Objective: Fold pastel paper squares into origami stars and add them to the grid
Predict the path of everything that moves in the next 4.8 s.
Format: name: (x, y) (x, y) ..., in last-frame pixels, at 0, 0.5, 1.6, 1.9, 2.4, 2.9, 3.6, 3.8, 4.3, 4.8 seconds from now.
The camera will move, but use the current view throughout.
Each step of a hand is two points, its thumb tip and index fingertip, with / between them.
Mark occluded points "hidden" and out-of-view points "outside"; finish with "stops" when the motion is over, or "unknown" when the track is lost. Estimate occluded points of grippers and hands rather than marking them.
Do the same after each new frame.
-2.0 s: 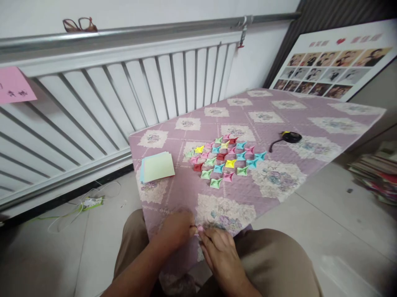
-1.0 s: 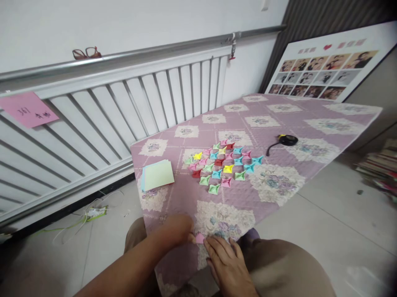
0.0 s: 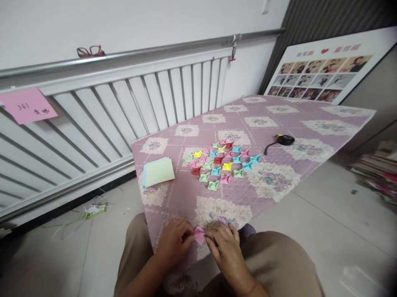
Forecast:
right hand: (208, 236)/(205, 236) (205, 234)/(199, 234) (205, 232)/(203, 235) (205, 233)/(205, 237) (206, 234)/(206, 239) (208, 235)/(207, 242) (214, 229)/(211, 234) (217, 228)/(215, 231) (208, 233)/(203, 230) (208, 231)/(207, 233)

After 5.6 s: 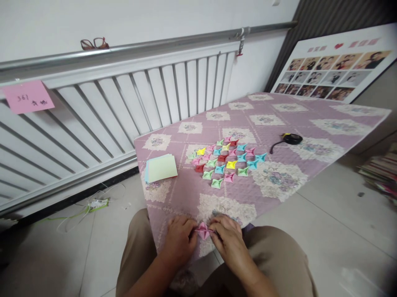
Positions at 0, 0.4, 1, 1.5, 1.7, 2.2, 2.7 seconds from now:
pink origami star: (203, 231) (203, 230) (202, 228) (203, 229) (204, 230) (213, 228) (225, 216)
left hand: (193, 232)/(199, 228) (195, 230)/(197, 233) (192, 228)/(196, 230) (191, 232)/(197, 230) (194, 231)/(197, 232) (202, 229)/(206, 231) (213, 216)/(217, 217)
right hand: (211, 231)/(209, 231) (209, 229)/(208, 231) (209, 229)/(209, 230) (213, 230)/(210, 224) (215, 229)/(213, 225) (224, 228)/(220, 224) (247, 214)/(243, 209)

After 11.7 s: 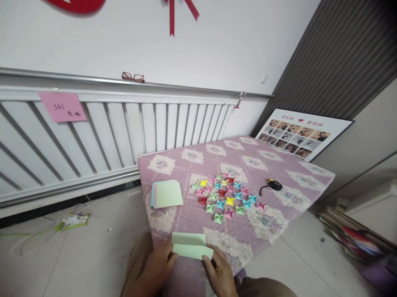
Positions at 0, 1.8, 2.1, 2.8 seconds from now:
right hand: (204, 254)/(203, 249) (204, 247)/(204, 238) stops

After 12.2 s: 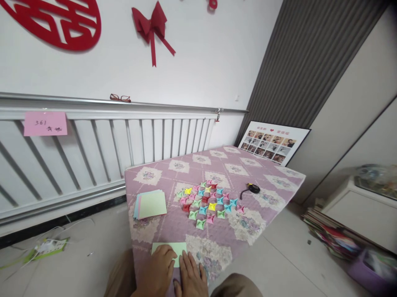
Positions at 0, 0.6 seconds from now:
right hand: (177, 279)/(177, 255) (220, 228)/(213, 216)

